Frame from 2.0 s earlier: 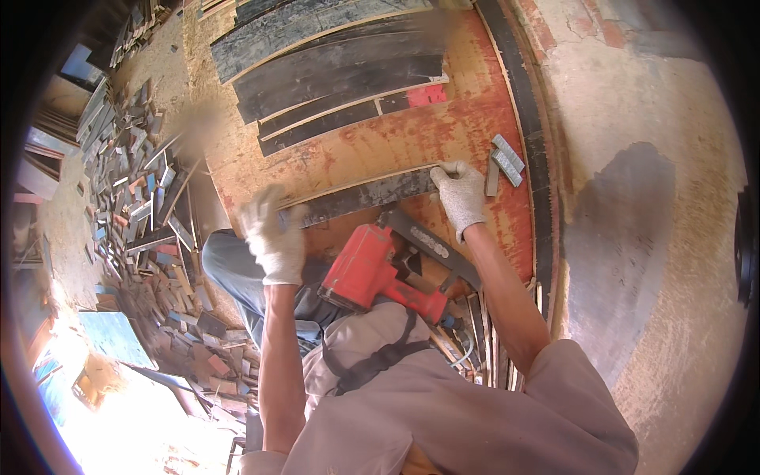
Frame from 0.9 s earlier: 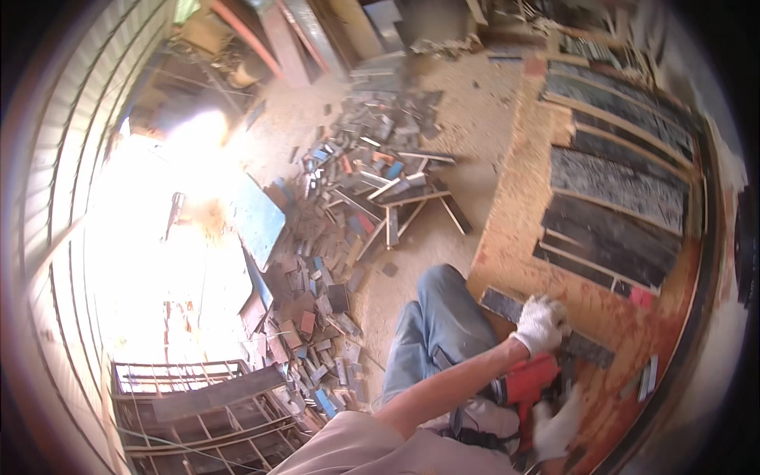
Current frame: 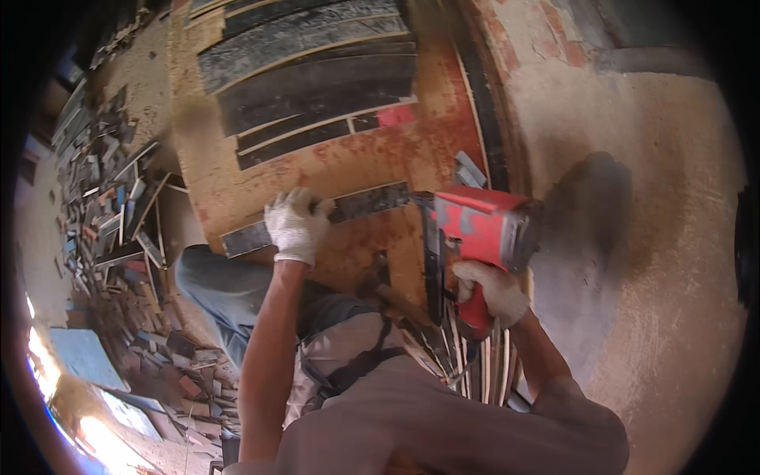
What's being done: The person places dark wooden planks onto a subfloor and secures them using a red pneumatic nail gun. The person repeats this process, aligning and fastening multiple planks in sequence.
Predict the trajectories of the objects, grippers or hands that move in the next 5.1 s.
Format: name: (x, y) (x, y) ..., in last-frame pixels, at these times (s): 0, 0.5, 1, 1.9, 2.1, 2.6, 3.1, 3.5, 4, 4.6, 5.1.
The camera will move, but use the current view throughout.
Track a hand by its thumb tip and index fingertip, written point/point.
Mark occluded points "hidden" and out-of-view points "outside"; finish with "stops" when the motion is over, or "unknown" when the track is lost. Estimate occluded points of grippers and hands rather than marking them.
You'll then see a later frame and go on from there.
red pneumatic nail gun: (477, 235) (458, 225) (450, 226) (414, 226) (425, 233) (433, 225) (427, 245) (421, 255) (412, 255) (379, 263) (393, 243)
dark speckled wooden plank: (321, 214) (318, 219) (314, 218) (303, 219) (299, 225) (326, 207) (346, 217) (353, 221) (349, 217) (346, 211) (339, 215)
left hand: (326, 202)/(317, 206) (326, 208)/(317, 210) (328, 207)/(320, 210) (327, 201)/(324, 206) (258, 212)/(227, 210) (258, 209)/(265, 223) (311, 238)/(305, 229) (286, 229)/(295, 227) (288, 225)/(298, 223) (285, 227)/(295, 225) (312, 230)/(314, 222)
right hand: (460, 267)/(461, 281) (445, 258)/(446, 270) (438, 261)/(436, 268) (409, 261)/(406, 260) (423, 259)/(431, 268) (423, 251)/(429, 260) (419, 273)/(428, 292) (409, 281)/(415, 298) (400, 287)/(403, 292) (372, 291)/(377, 289) (394, 276)/(390, 274)

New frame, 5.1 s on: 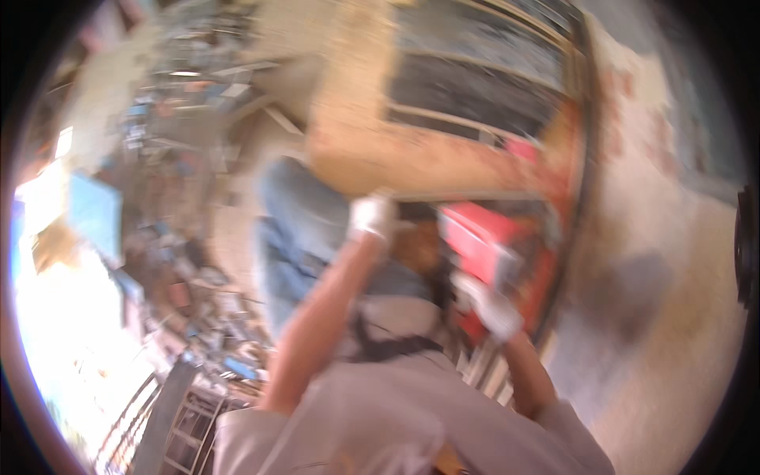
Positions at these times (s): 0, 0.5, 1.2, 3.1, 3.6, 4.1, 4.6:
red pneumatic nail gun: (480, 251) (467, 261) (437, 268) stops
dark speckled wooden plank: (442, 207) (418, 180) hidden hidden hidden hidden hidden
black wooden plank: (463, 116) (463, 116) (463, 116) (423, 179) (427, 195) (431, 194) (429, 187)
black plank with red end: (461, 131) (461, 131) (461, 131) (428, 167) (433, 172) stops
left hand: (414, 207)/(414, 202) (349, 152)/(351, 167) (346, 117)/(328, 96) (350, 155)/(333, 143) (346, 158)/(329, 155) (336, 152)/(332, 155) (344, 163)/(335, 157)
right hand: (464, 281)/(459, 278) (463, 281)/(482, 262) (531, 161)/(554, 152) (487, 204)/(507, 191) (491, 221)/(501, 214) (512, 213)/(510, 207) (500, 204)/(502, 198)

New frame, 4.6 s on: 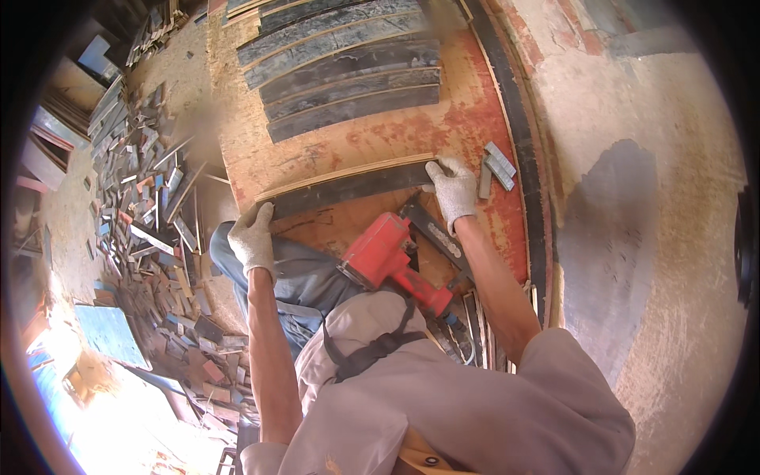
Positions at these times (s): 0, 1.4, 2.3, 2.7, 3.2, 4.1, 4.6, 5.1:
red pneumatic nail gun: (389, 256) (389, 256) (389, 256) (389, 256) (389, 256) (492, 199) (489, 199) (461, 198)
black wooden plank: (347, 188) (350, 205) stops
left hand: (266, 206)/(260, 203) (278, 218)/(260, 206) (360, 201)/(352, 183) (355, 195)/(351, 187) (353, 195)/(351, 189) (356, 193)/(355, 189) stops
right hand: (429, 164)/(432, 156) (432, 183)/(434, 175) (431, 180)/(432, 175) (432, 180)/(431, 176) (409, 270)/(427, 228) (477, 228)/(477, 240) (476, 227)/(470, 226) (449, 230)/(450, 237)

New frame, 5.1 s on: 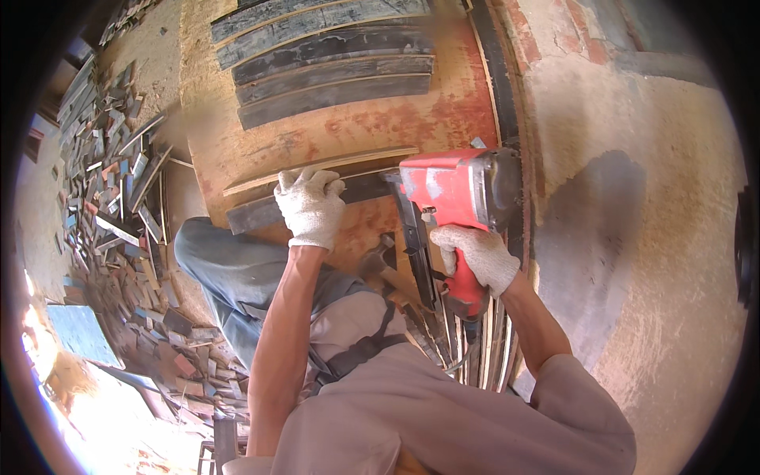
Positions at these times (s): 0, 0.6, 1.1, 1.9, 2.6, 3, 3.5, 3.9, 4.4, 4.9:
red pneumatic nail gun: (452, 202) (431, 199) (439, 207) (429, 231) (399, 235) (394, 257) (357, 263) stops
black wooden plank: (325, 196) (322, 194) (329, 189) (374, 197) (374, 187) (325, 192) hidden hidden hidden hidden
black plank with red end: (319, 164) (319, 164) (319, 164) (319, 164) (319, 164) (319, 164) (319, 164) (323, 149) (324, 152) (326, 156)
dark gray wooden plank: (334, 94) (334, 94) (334, 94) (334, 94) (334, 94) (334, 94) (334, 94) (330, 114) (351, 156) (330, 170)
left hand: (336, 184)/(334, 180) (334, 182)/(331, 176) (247, 194)/(240, 212) (307, 198)/(310, 200) (310, 196)/(319, 197) (226, 201)/(233, 198) (233, 178)/(210, 151) (246, 187)/(236, 173) (233, 188)/(227, 186) (231, 193)/(231, 192)
right hand: (436, 233)/(436, 240) (416, 232)/(408, 224) (425, 237)/(414, 226) (413, 260)/(418, 274) (385, 269)/(389, 260) (390, 293)/(400, 249) (417, 111)/(435, 86) (418, 117)/(425, 103) (454, 136)/(452, 129) (419, 134)/(419, 124)

